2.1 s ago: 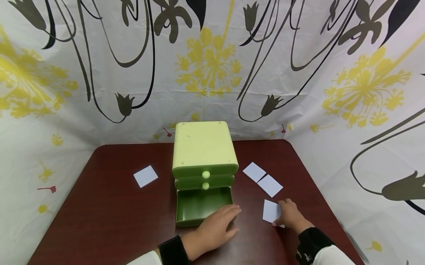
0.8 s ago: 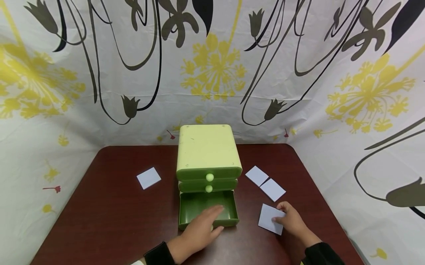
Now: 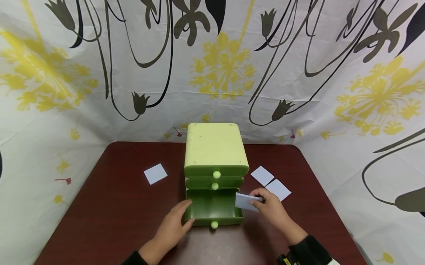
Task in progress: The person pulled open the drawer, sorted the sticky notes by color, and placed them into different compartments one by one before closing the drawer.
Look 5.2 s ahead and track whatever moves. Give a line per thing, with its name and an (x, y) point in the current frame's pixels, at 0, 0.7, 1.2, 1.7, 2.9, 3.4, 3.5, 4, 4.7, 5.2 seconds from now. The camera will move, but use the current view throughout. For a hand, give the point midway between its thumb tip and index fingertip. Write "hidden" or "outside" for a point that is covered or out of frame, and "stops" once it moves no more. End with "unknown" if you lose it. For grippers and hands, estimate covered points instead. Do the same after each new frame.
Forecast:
pale blue sticky note: (248, 202) (221, 208) stops
left hand: (195, 211) (189, 212) (189, 212) (187, 212) (157, 185) (154, 176) (154, 176) (154, 175) (153, 175) (155, 179)
right hand: (253, 201) (224, 205) (220, 207) (223, 204) (209, 213) (194, 221) (193, 222) (194, 226) (195, 226) (197, 224)

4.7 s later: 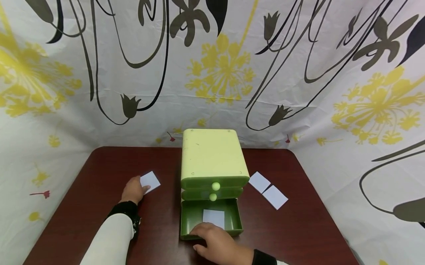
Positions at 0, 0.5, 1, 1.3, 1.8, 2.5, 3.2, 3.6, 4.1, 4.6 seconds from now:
pale blue sticky note: (149, 183) (150, 186) (151, 189) (152, 191) (155, 193) (165, 212) (200, 217) (211, 219) (211, 220) (208, 219)
left hand: (145, 184) (146, 188) (146, 190) (145, 192) (150, 194) (161, 212) (197, 217) (209, 217) (211, 220) (203, 216)
right hand: (193, 242) (196, 241) (200, 240) (201, 240) (208, 237) (225, 229) (237, 229) (245, 229) (250, 230) (249, 229)

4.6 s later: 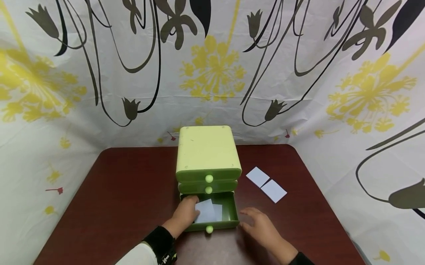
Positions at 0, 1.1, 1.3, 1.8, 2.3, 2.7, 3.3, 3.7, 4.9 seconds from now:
pale blue sticky note: (274, 191) (272, 190) (273, 190) (272, 191) (274, 196) (274, 199) (276, 205) (263, 204) (221, 211)
left hand: (200, 210) (235, 225) (241, 231) (249, 237) (247, 236) (244, 234) (240, 229) (235, 229) (201, 228)
right hand: (243, 220) (274, 190) (276, 189) (275, 190) (276, 195) (277, 198) (282, 201) (268, 199) (222, 208)

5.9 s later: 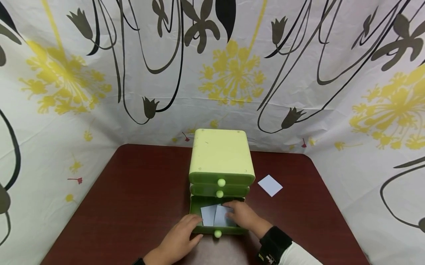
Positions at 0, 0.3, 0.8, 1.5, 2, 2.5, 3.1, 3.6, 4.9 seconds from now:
pale blue sticky note: (270, 185) (270, 185) (270, 185) (269, 184) (269, 184) (269, 185) (271, 194) (273, 195) (223, 211)
left hand: (205, 229) (208, 230) (221, 234) (241, 240) (242, 244) (240, 242) (239, 242) (235, 238) (204, 224)
right hand: (227, 213) (233, 209) (265, 199) (275, 189) (275, 188) (275, 187) (278, 197) (281, 195) (224, 214)

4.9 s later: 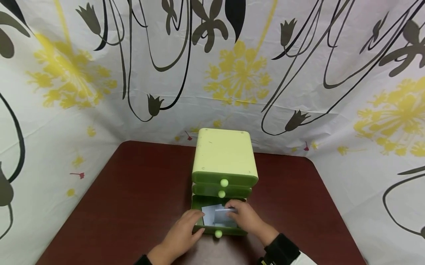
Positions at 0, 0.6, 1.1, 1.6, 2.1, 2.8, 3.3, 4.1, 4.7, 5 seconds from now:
pale blue sticky note: (226, 211) (211, 213) (211, 211) (217, 208) stops
left hand: (207, 224) (198, 220) (195, 218) (195, 215) (184, 197) (180, 159) (187, 146) (199, 136) (204, 133) (204, 133)
right hand: (227, 214) (214, 213) (215, 206) (217, 207) (233, 205) (259, 237) (238, 250) (223, 240) (220, 236) (219, 235)

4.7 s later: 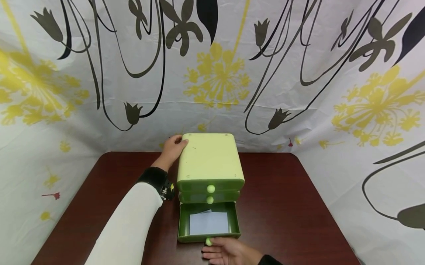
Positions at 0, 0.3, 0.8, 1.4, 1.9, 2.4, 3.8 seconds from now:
green plastic drawer with round knob: (209, 222) (209, 222) (209, 222) (209, 213) (207, 209) stops
right hand: (210, 244) (209, 243) (210, 239) (208, 229) (207, 223) (207, 217) (208, 212)

